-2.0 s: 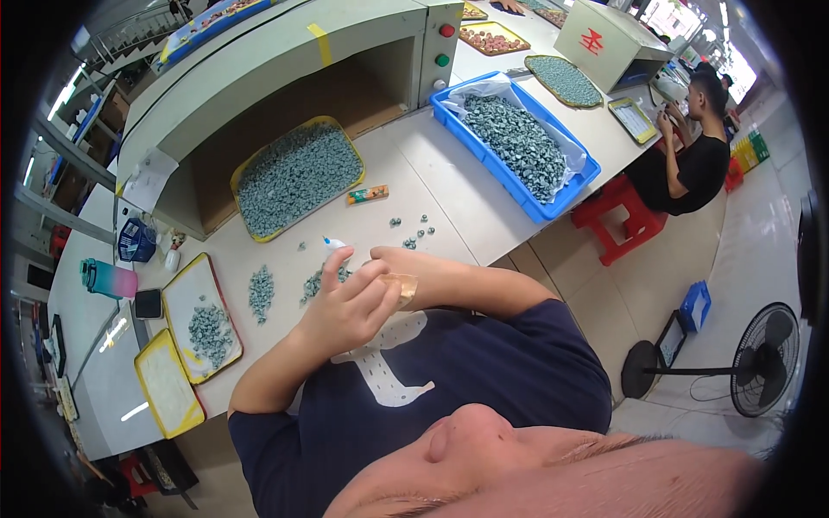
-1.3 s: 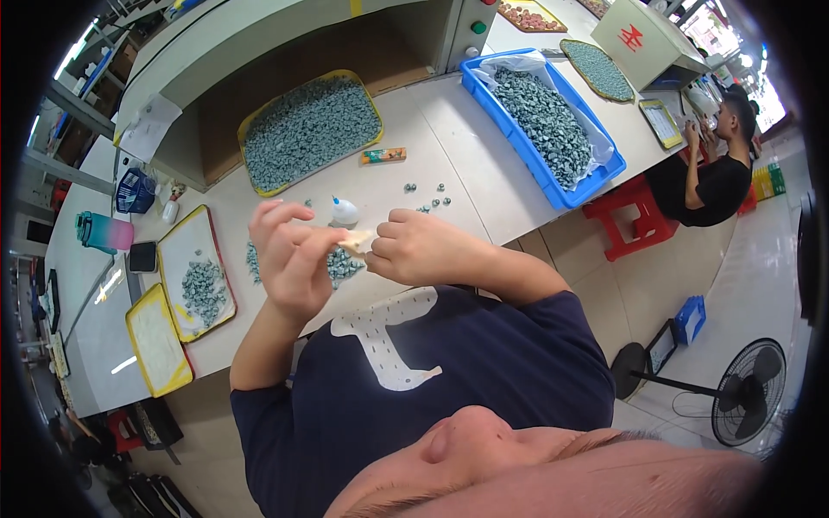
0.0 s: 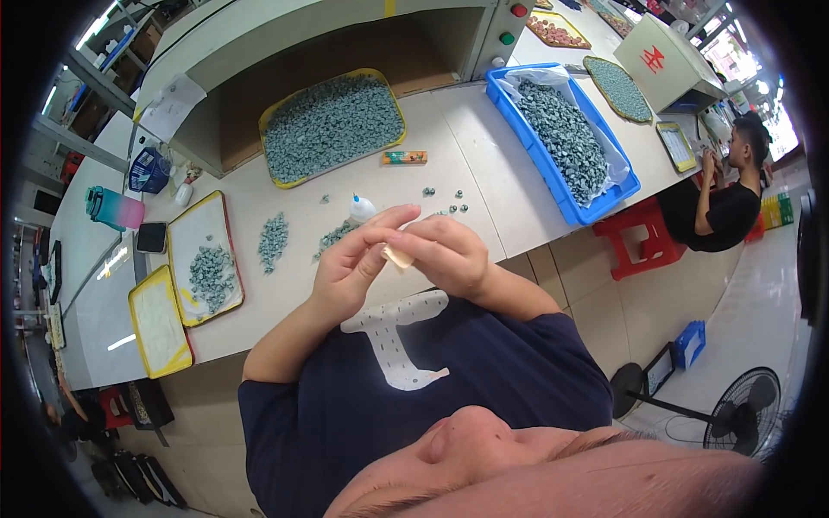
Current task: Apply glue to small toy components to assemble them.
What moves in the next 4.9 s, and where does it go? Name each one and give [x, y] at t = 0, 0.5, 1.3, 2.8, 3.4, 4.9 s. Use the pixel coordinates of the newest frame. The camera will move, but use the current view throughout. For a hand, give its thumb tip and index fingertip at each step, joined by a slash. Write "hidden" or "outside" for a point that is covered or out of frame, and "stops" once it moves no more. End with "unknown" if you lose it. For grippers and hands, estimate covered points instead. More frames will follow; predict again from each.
tan paper scrap: [396, 256] [414, 230] [404, 303] [374, 296] hidden [374, 164]
left hand: [383, 252]/[398, 231] [380, 261]/[377, 211] [354, 299]/[337, 207] [306, 268]/[332, 234] [402, 311]/[407, 253] [261, 210]/[259, 201]
right hand: [406, 246]/[393, 235] [415, 213]/[403, 195] [370, 283]/[357, 273] [368, 276]/[355, 273] [383, 285]/[375, 284] [357, 170]/[360, 166]

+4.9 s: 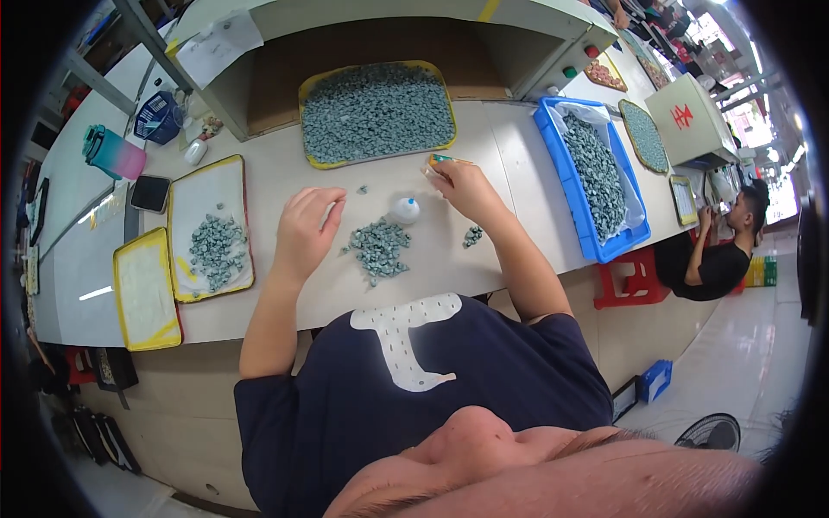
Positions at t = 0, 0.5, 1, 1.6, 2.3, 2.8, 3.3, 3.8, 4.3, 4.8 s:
orange and green lighter: [442, 159] [442, 159] [442, 159] [448, 159] [432, 149] [432, 149] [432, 149] [432, 149] [432, 149] [432, 139]
small teal toy part: [361, 189] [361, 189] [365, 196] [370, 207] [368, 232] hidden hidden hidden hidden hidden
small teal toy part: hidden hidden hidden hidden hidden hidden hidden [366, 195] [363, 198] [348, 196]
left hand: [338, 205]/[340, 195] [320, 195]/[319, 186] [366, 188]/[366, 174] [371, 200]/[381, 191] [366, 226]/[365, 216] [313, 205]/[308, 195] [311, 200]/[309, 192] [359, 199]/[360, 189] [359, 204]/[362, 194] [343, 203]/[347, 192]
right hand: [437, 180]/[438, 176] [427, 173]/[424, 164] [447, 172]/[443, 162] [461, 164]/[459, 150] [444, 190]/[430, 168] [423, 211]/[404, 186] [397, 212]/[396, 187] [399, 214]/[400, 194] [434, 181]/[433, 156] [446, 153]/[444, 145]

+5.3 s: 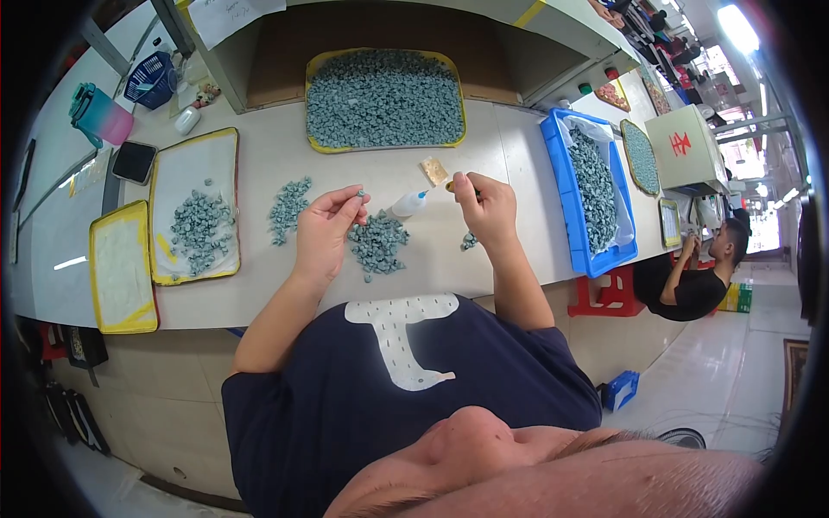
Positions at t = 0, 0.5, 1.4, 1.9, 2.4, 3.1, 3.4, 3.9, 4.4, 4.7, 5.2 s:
orange and green lighter: [456, 186] [457, 191] [458, 190] [457, 189] [475, 153] [482, 163] stops
white glue bottle with blue nozzle: [408, 205] [408, 205] [408, 205] [408, 205] [408, 205] [408, 205] [415, 205] [422, 202] [435, 206] [441, 198] [438, 198]
small teal toy part: [360, 194] [358, 191] [346, 187] [346, 186] [351, 188] [344, 190] [343, 183] [348, 158] [363, 161] [385, 189] [367, 195]
left hand: [356, 201]/[359, 187] [353, 198]/[355, 184] [341, 194]/[344, 180] [341, 193]/[342, 180] [346, 194]/[347, 186] [343, 195]/[344, 188] [340, 189]/[340, 183] [346, 165]/[347, 159] [360, 165]/[359, 158] [378, 192]/[377, 183] [363, 192]/[362, 192]
right hand: [457, 175]/[460, 193] [446, 178]/[457, 181] [447, 179]/[459, 183] [447, 178]/[459, 184] [477, 161]/[482, 165] [452, 206]/[454, 180] [418, 223]/[422, 193] [428, 206]/[431, 182] [438, 210]/[442, 180] [433, 213]/[439, 181] [433, 211]/[444, 176]

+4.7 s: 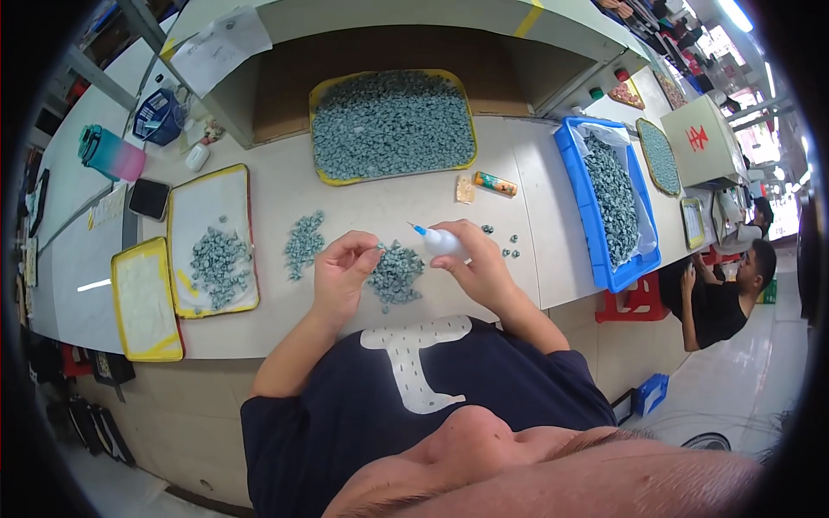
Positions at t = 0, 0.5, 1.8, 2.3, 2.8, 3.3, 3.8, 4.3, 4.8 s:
white glue bottle with blue nozzle: [443, 242] [430, 252] hidden [422, 251] [426, 219] [414, 217] stops
small teal toy part: [380, 246] [361, 256] hidden [353, 260] [387, 265] [387, 268] [392, 271] stops
small dark teal toy part: [484, 231] [484, 231] [484, 231] [484, 231] [484, 231] [460, 239] [430, 248] [404, 265] [405, 261]
left hand: [373, 250]/[372, 240] [357, 254]/[355, 254] unknown

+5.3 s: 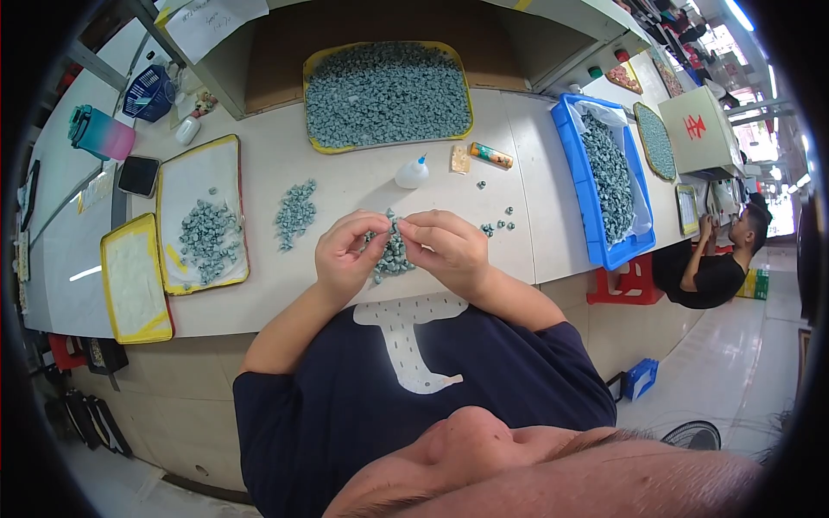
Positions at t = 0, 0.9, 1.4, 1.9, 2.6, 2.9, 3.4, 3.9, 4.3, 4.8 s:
white glue bottle with blue nozzle: [412, 175] [412, 175] [412, 175] [412, 175] [428, 190] [431, 193] [440, 201] [428, 204] stops
small teal toy part: hidden hidden hidden hidden hidden hidden [361, 201] [362, 204] [361, 212] [363, 221]
left hand: [383, 238]/[383, 226] [389, 238]/[391, 231] [389, 238]/[390, 229] [314, 188]/[313, 176] [318, 204]/[316, 192] [325, 202]/[325, 190] [356, 203]/[358, 194] [353, 207]/[364, 191] [353, 211]/[355, 191] [356, 219]/[354, 201]
right hand: [406, 235]/[403, 226] [410, 235]/[405, 222] [414, 230]/[406, 214] [432, 189]/[434, 161] [423, 202]/[434, 184] [425, 205]/[436, 186] [431, 215]/[439, 188] [424, 222]/[429, 187] [439, 217]/[434, 190] [457, 211]/[430, 192]

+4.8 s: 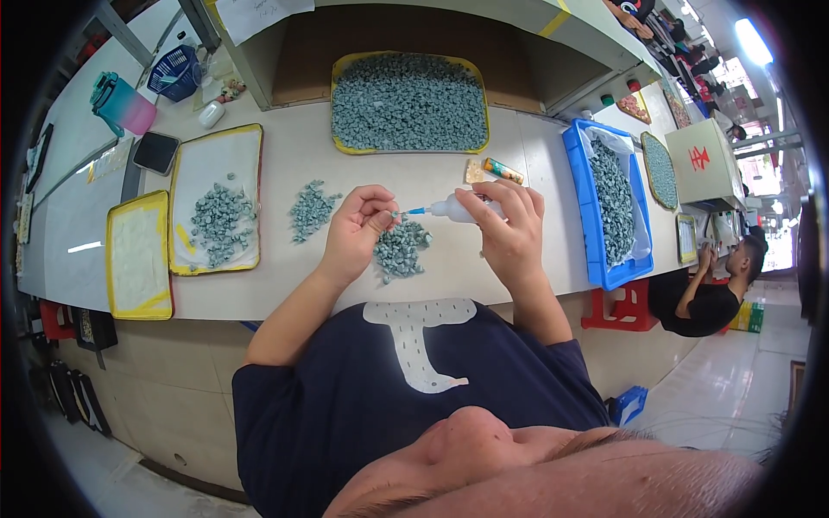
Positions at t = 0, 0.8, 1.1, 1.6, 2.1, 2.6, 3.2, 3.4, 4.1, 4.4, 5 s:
white glue bottle with blue nozzle: [459, 208] [473, 186] [459, 201] [458, 208] [459, 207] [466, 185] [447, 188] stops
small teal toy part: [394, 215] [396, 216] [404, 218] [400, 217] [400, 216] [409, 221] [426, 228] [423, 234] [417, 236] [415, 234] [411, 231]
left hand: [388, 212]/[387, 196] [390, 214]/[389, 198] [399, 217]/[397, 198] [393, 216]/[393, 198] [392, 214]/[392, 196] [404, 220]/[404, 202] [420, 226]/[418, 208] [419, 234]/[419, 212] [408, 233]/[410, 212] [406, 232]/[407, 210] [404, 232]/[399, 204]
right hand: [481, 214]/[461, 193] [478, 201]/[481, 175] [472, 210]/[471, 185] [475, 214]/[465, 194] [475, 215]/[465, 195] [471, 199]/[481, 171] [510, 202]/[510, 183] [507, 208]/[505, 199] [441, 234]/[436, 224] [433, 236]/[428, 225] [430, 237]/[430, 230]

